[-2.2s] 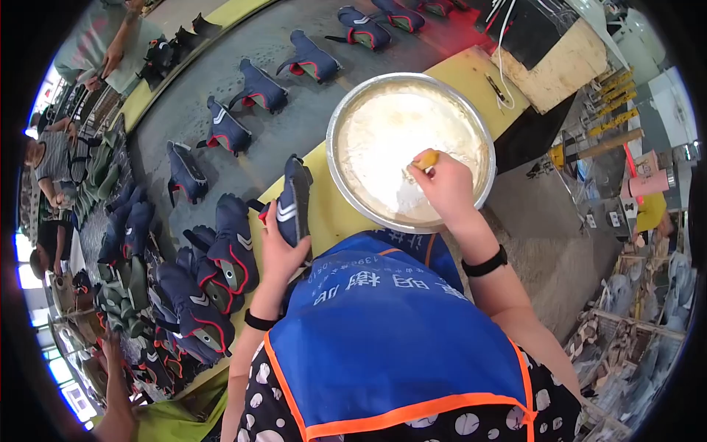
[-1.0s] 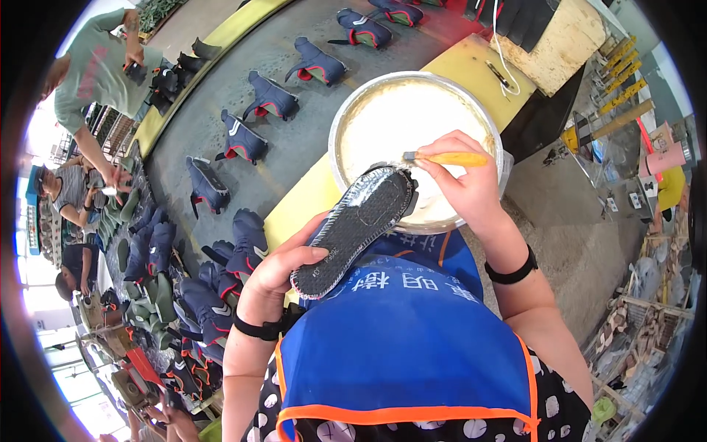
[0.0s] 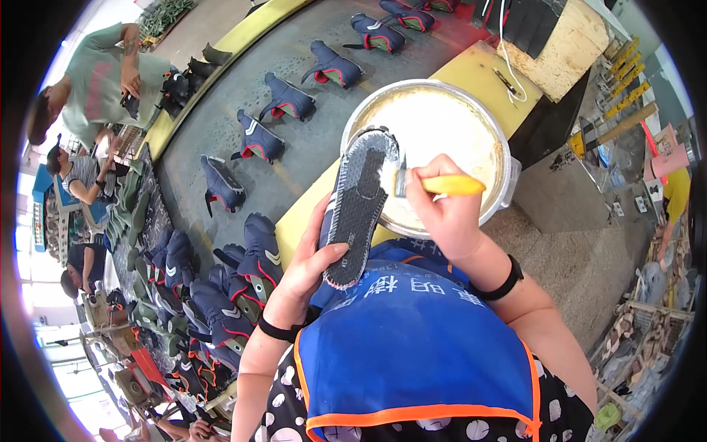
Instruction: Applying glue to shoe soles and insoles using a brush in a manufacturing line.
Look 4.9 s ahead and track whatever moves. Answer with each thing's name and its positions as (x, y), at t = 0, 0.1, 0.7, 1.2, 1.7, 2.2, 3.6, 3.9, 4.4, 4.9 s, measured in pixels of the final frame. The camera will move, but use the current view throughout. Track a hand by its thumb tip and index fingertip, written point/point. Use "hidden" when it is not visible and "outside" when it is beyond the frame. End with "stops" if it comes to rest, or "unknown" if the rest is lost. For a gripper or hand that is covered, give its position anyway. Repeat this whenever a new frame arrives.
yellow-handled glue brush: (431, 183) (424, 203) (441, 141) (445, 151) (467, 130) (468, 130) (431, 173) (437, 173) (450, 177) (435, 161)
navy shoe with red trim: (358, 206) (359, 204) (369, 229) (354, 233) (267, 206) (190, 207) (217, 192) stops
open navy shoe upper with white heel: hidden hidden hidden hidden hidden hidden (247, 143) (249, 194) (314, 233) (283, 227)
left hand: (344, 248)/(340, 194) (346, 247)/(339, 192) (336, 271)/(348, 212) (321, 267)/(339, 215) (245, 238)/(273, 215) (197, 207)/(181, 205) (212, 151)/(250, 123) (235, 182)/(234, 176) (316, 253)/(310, 218) (267, 244)/(272, 233)
right hand: (408, 173)/(419, 185) (402, 188)/(413, 198) (418, 140)/(431, 142) (417, 150)/(422, 143) (446, 132)/(448, 121) (461, 130)/(459, 119) (417, 176)/(418, 160) (422, 175)/(422, 161) (434, 177)/(434, 163) (425, 167)/(430, 161)

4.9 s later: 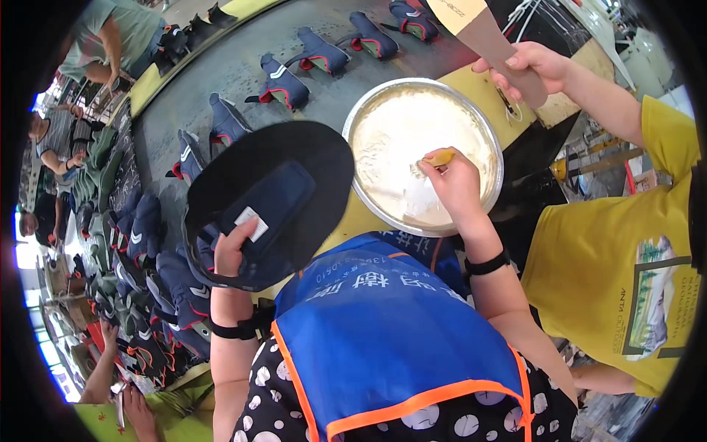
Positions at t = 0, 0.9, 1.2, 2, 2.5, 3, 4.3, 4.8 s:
yellow-handled glue brush: (434, 161) (452, 160) (446, 151) (442, 121) (413, 147) (396, 160) (397, 135) (452, 163)
open navy shoe upper with white heel: (271, 204) (326, 188) (328, 194) (328, 172) (322, 144) (287, 171) (250, 141) (175, 110)
left hand: (251, 220)/(257, 210) (300, 199)/(315, 189) (309, 200)/(320, 182) (338, 216)/(339, 210) (321, 178)/(321, 178) (281, 151)/(290, 149) (273, 134)/(291, 131) (180, 108)/(183, 87)
right hand: (424, 165)/(429, 160) (438, 160)/(442, 155) (426, 146)/(435, 150) (425, 114)/(429, 117) (390, 149)/(403, 152) (372, 164)/(387, 160) (378, 133)/(388, 130) (427, 157)/(433, 156)

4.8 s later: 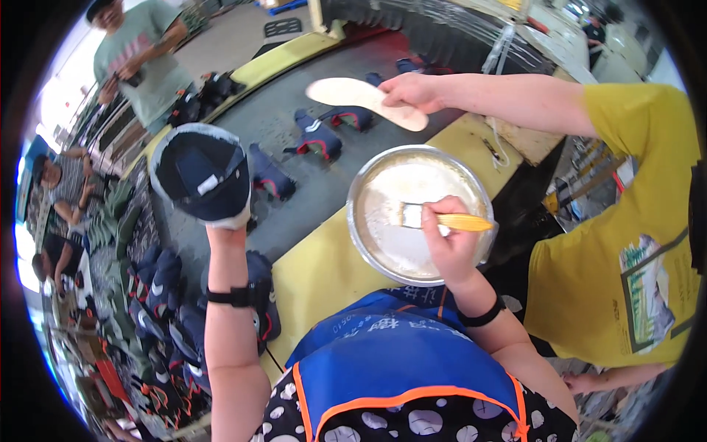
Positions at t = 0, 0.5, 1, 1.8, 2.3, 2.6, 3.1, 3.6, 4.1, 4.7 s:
yellow-handled glue brush: (440, 219) (447, 215) (434, 221) (456, 234) (423, 217) (440, 216) (431, 205) (433, 207) (461, 184) (424, 194)
open navy shoe upper with white heel: (201, 175) (175, 195) (199, 179) stops
beige insole board: (367, 102) (367, 102) (367, 102) (293, 222) (319, 244) (328, 237) (351, 245) (369, 255) (373, 248) (345, 239)
left hand: (206, 174)/(207, 155) (173, 201)/(174, 195) (231, 166)/(231, 160) (299, 236)/(294, 222) (316, 262)/(318, 242) (320, 250)/(328, 232) (344, 253)/(346, 241) (370, 248)/(381, 239) (359, 257)/(368, 244) (342, 248)/(348, 236)
right hand: (419, 216)/(424, 214) (439, 212)/(442, 209) (427, 219)/(429, 213) (443, 231)/(447, 227) (410, 220)/(418, 215) (427, 216)/(434, 212) (421, 210)/(427, 207) (417, 216)/(421, 206) (442, 184)/(447, 178) (413, 199)/(415, 190)

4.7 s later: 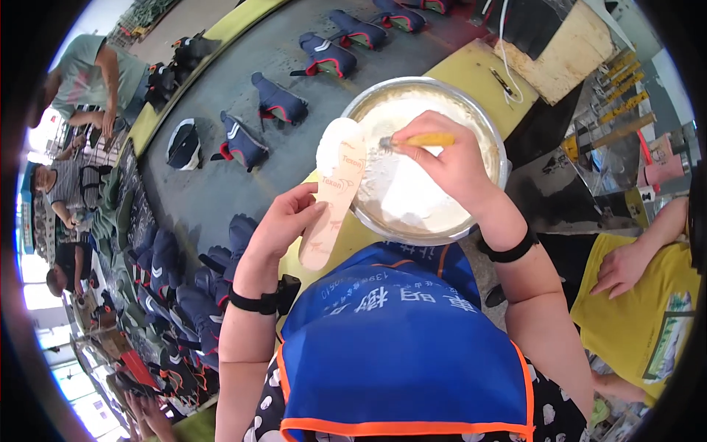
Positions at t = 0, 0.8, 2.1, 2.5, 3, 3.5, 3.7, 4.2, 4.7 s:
yellow-handled glue brush: (414, 140) (364, 117) (358, 209) (335, 207) (355, 233) (360, 213) (358, 216) (344, 190) (390, 208)
beige insole board: (335, 191) (338, 192) (332, 195) (331, 195) (336, 192) (324, 201) (345, 188) (337, 159) (338, 163)
left hand: (326, 207)/(333, 191) (334, 201)/(337, 197) (332, 242)/(332, 239) (335, 241)/(337, 240) (341, 238)/(342, 237) (328, 214)/(332, 219) (324, 176)/(325, 182) (320, 150)/(318, 152) (316, 154)/(318, 153)
right hand: (400, 147)/(402, 136) (358, 130)/(354, 123) (350, 214)/(342, 207) (338, 206)/(326, 201) (350, 228)/(343, 222) (357, 217)/(349, 211) (357, 219)/(347, 211) (347, 199)/(338, 191) (388, 214)/(379, 208)

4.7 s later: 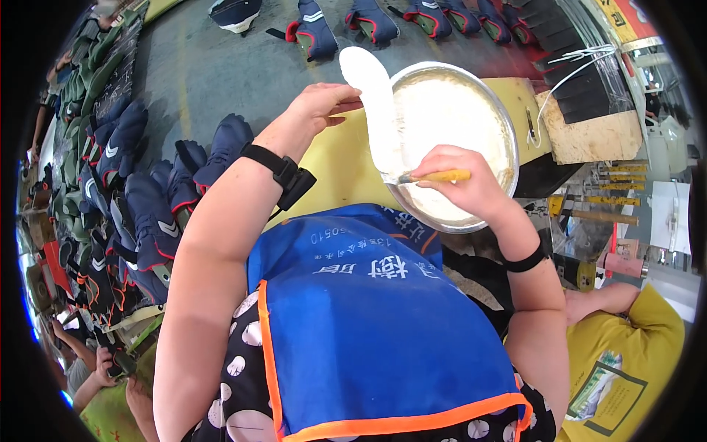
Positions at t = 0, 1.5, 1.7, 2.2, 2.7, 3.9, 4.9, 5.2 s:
yellow-handled glue brush: (429, 177) (411, 61) (405, 91) (413, 48) (504, 97) (537, 161) (557, 161) (529, 167)
beige insole board: (376, 110) (374, 126) (366, 128) (374, 126) (207, 59) (230, 5) stops
navy shoe with red trim: (224, 149) (224, 149) (224, 149) (224, 149) (224, 149) (224, 149) (224, 149) (254, 150)
left hand: (358, 91)/(358, 91) (365, 104)/(364, 103) (360, 107)/(358, 106) (363, 100)/(358, 99) (194, 45)/(194, 47) (248, 100)/(246, 130) (266, 177)/(224, 125) (267, 184)/(248, 144)
right hand: (423, 181)/(418, 171) (401, 67)/(403, 61) (396, 95)/(398, 91) (396, 54)/(395, 51) (505, 94)/(502, 89) (548, 167)/(543, 150) (561, 164)/(559, 149) (534, 162)/(532, 149)

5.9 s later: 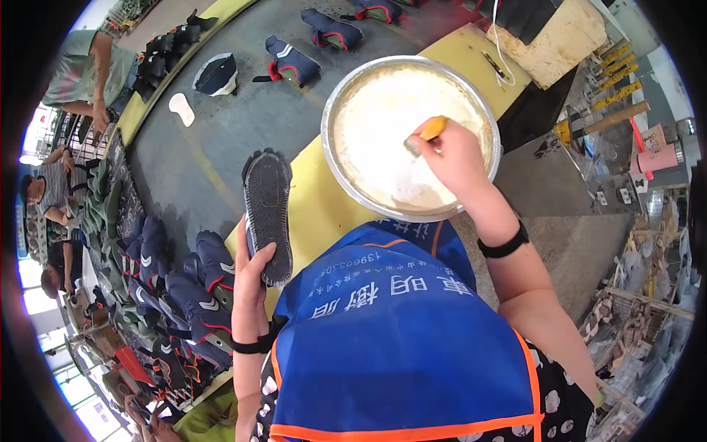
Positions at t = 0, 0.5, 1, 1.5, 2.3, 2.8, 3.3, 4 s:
yellow-handled glue brush: (425, 135) (450, 129) (431, 130) (426, 125) (400, 165) (415, 126) (400, 160) (498, 122)
navy shoe with red trim: (267, 217) (324, 194) (346, 198) (329, 205) (326, 182) (327, 192) (296, 166) (263, 102)
left hand: (273, 246)/(254, 212) (306, 218)/(300, 170) (320, 227)/(319, 173) (307, 240)/(305, 183) (324, 220)/(298, 165) (320, 237)/(295, 174) (294, 204)/(273, 161) (290, 113)/(252, 107)
right hand: (412, 144)/(421, 139) (442, 130)/(442, 122) (422, 140)/(421, 129) (404, 131)/(410, 129) (383, 153)/(401, 164) (393, 123)/(411, 130) (381, 155)/(395, 163) (497, 113)/(499, 117)

